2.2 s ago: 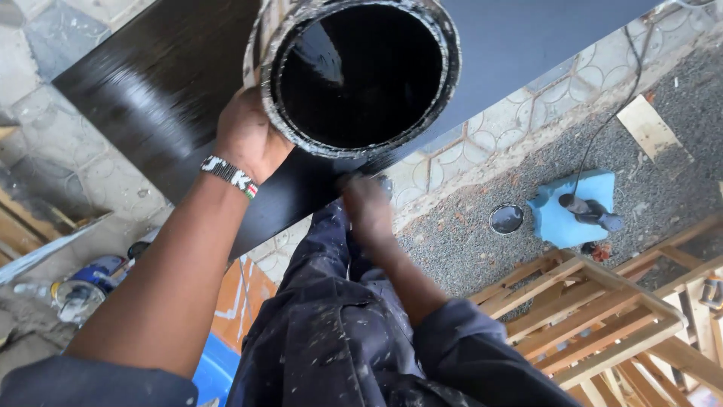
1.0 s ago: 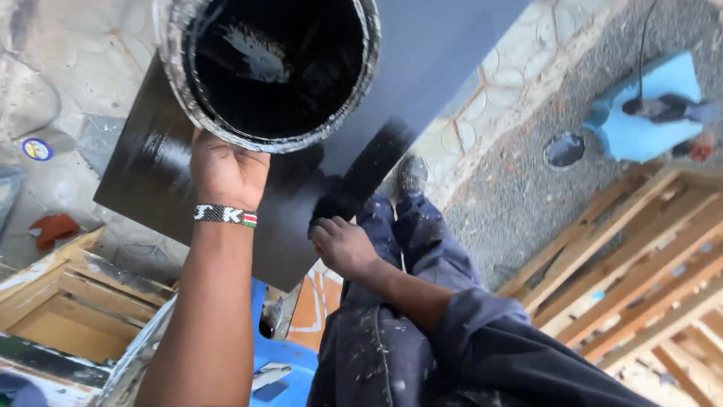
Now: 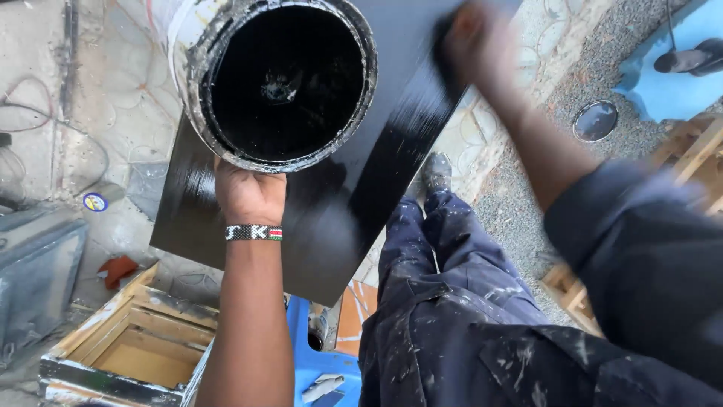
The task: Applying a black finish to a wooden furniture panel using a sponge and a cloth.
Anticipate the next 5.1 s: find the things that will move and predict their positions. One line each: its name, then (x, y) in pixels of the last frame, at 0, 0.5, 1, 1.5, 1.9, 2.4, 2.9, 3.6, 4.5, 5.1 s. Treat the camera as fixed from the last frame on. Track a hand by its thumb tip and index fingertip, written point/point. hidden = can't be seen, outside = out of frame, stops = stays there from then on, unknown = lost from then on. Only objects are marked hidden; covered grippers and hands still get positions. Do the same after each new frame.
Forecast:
can of black finish: (275, 79) (264, 79) (271, 96) (379, 135) (411, 161) (387, 149) (377, 163) (382, 167) (349, 114) (254, 38)
black-stained orange sponge: (454, 32) (449, 8) (341, 228) (411, 195) (417, 192) (424, 189) (420, 254) (420, 250) (463, 152) (380, 77)
left hand: (238, 135)/(234, 116) (221, 140)/(217, 124) (264, 185)/(227, 149) (326, 216)/(302, 174) (340, 243)/(313, 190) (328, 238)/(298, 185) (327, 245)/(292, 189) (337, 256)/(298, 192) (319, 210)/(285, 160) (233, 150)/(191, 100)
right hand: (447, 67)/(449, 69) (446, 16)/(451, 24) (340, 247)/(340, 221) (405, 211)/(411, 187) (379, 163)/(388, 149) (437, 181)/(423, 152) (426, 240)/(406, 225) (423, 230)/(421, 228) (474, 131)/(439, 115) (393, 65)/(384, 56)

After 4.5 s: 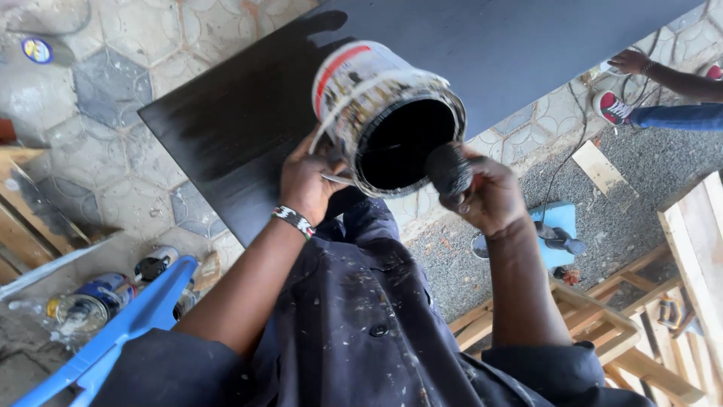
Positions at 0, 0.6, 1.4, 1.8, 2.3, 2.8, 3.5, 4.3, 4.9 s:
can of black finish: (390, 119) (366, 42) (352, 56) (341, 45) (343, 40) (330, 49) (301, 43) (297, 27) (386, 110)
black-stained orange sponge: (448, 172) (397, 120) (442, 104) (409, 112) (314, 161) (308, 166) (320, 142) (271, 161) (457, 220)
left hand: (331, 166)/(328, 121) (308, 90)/(298, 44) (305, 97)/(298, 50) (297, 90)/(287, 47) (298, 85)/(288, 54) (286, 97)/(275, 54) (262, 102)/(255, 66) (261, 107)/(249, 65) (328, 169)/(326, 119)
right hand: (461, 162)/(447, 145) (410, 118)/(407, 110) (443, 105)/(442, 105) (419, 111)/(417, 119) (322, 160)/(325, 163) (314, 162)/(314, 160) (325, 134)/(325, 139) (271, 162)/(276, 157) (458, 226)/(461, 201)

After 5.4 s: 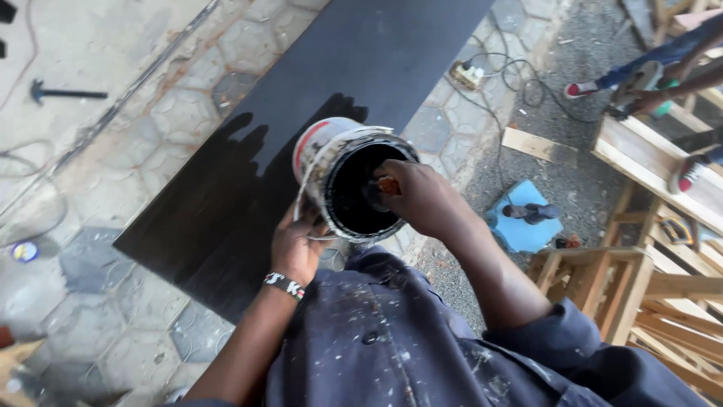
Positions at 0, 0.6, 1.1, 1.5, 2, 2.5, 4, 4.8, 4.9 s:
can of black finish: (356, 179) (385, 176) (390, 174) (390, 166) (398, 154) (393, 138) (299, 129) (361, 158) (370, 160)
black-stained orange sponge: (380, 190) (385, 196) (388, 200) (392, 202) (409, 187) (400, 163) (362, 135) (376, 156) (372, 164)
left hand: (317, 218)/(308, 190) (336, 229)/(325, 185) (344, 228)/(332, 182) (349, 218)/(335, 175) (359, 203)/(344, 161) (363, 177)/(345, 145) (279, 177)/(259, 149) (336, 205)/(315, 170) (344, 209)/(323, 172)
right hand: (384, 195)/(378, 177) (383, 184)/(382, 174) (395, 183)/(392, 184) (402, 193)/(390, 181) (412, 173)/(401, 174) (400, 147)/(402, 149) (361, 126)/(349, 122) (381, 151)/(377, 148) (381, 159)/(380, 157)

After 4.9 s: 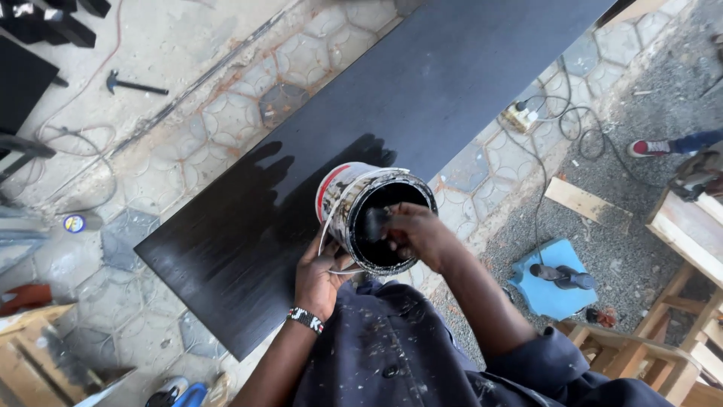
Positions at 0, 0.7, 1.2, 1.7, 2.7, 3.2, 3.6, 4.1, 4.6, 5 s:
can of black finish: (376, 217) (386, 278) (399, 328) (444, 318) (482, 374) (487, 372) (489, 371) (500, 365) (508, 360) (511, 355)
black-stained orange sponge: (376, 224) (372, 327) (411, 352) (481, 337) (492, 392) (507, 392) outside (516, 401) (524, 390) (533, 386)
left hand: (340, 264)/(328, 220) (343, 327)/(343, 279) (358, 366)/(356, 322) (423, 369)/(402, 323) outside/(440, 391) outside/(443, 387) outside/(448, 383) outside/(456, 375) outside/(462, 367) outside/(466, 363)
right hand: (386, 221)/(386, 218) (383, 313)/(381, 316) (417, 347)/(422, 345) (489, 332)/(488, 327) (500, 394)/(489, 383) (517, 389)/(506, 381) outside/(509, 393) (530, 398)/(515, 383) (539, 386)/(522, 375) (548, 384)/(532, 374)

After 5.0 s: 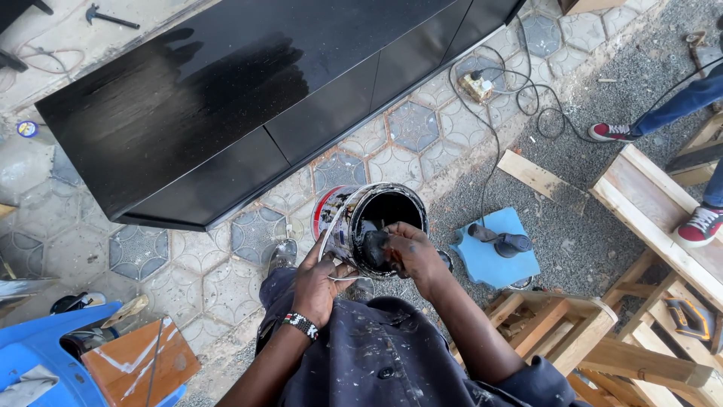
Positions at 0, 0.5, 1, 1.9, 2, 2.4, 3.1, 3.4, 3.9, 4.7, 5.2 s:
can of black finish: (369, 228) (385, 212) (387, 195) (365, 224) (367, 225) (371, 226) (362, 223) (355, 222) stops
black-stained orange sponge: (377, 249) (423, 209) (475, 159) (384, 239) (383, 244) (390, 243) (371, 246) (363, 243) (363, 257) (358, 257) (366, 228)
left hand: (335, 274)/(326, 235) (349, 250)/(341, 213) (351, 241)/(341, 204) (334, 273)/(322, 233) (333, 273)/(321, 234) (336, 271)/(325, 229) (328, 269)/(320, 229) (324, 270)/(313, 230) (323, 272)/(313, 230) (322, 273)/(313, 231) (316, 275)/(311, 228)
right hand: (391, 246)/(380, 239) (425, 215)/(446, 167) (487, 158)/(538, 96) (384, 242)/(382, 225) (388, 242)/(384, 230) (404, 236)/(389, 229) (384, 245)/(376, 229) (378, 254)/(377, 243) (374, 247)/(363, 243) (366, 249)/(357, 242) (370, 236)/(364, 218)

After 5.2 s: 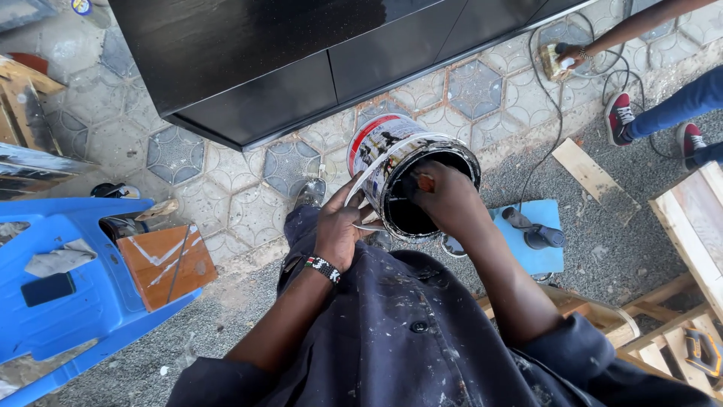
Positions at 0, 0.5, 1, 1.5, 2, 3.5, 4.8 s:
can of black finish: (412, 176) (420, 180) (373, 181) (280, 210) (228, 223) (200, 211) (200, 211)
black-stained orange sponge: (418, 184) (400, 193) (383, 200) (305, 219) (238, 215) (152, 176) (388, 21)
grey cloth: (59, 259) (59, 259) (59, 259) (59, 259) (59, 259) (138, 197) (423, 40)
left hand: (363, 218)/(365, 170) (367, 219)/(370, 175) (343, 228)/(330, 194) (272, 256)/(251, 238) (241, 246)/(234, 250) (158, 210)/(164, 206) (382, 14)/(386, 38)
right hand: (421, 193)/(418, 173) (418, 187)/(418, 182) (386, 189)/(380, 182) (302, 208)/(296, 200) (234, 216)/(239, 211) (164, 185)/(161, 172) (433, 61)/(440, 63)

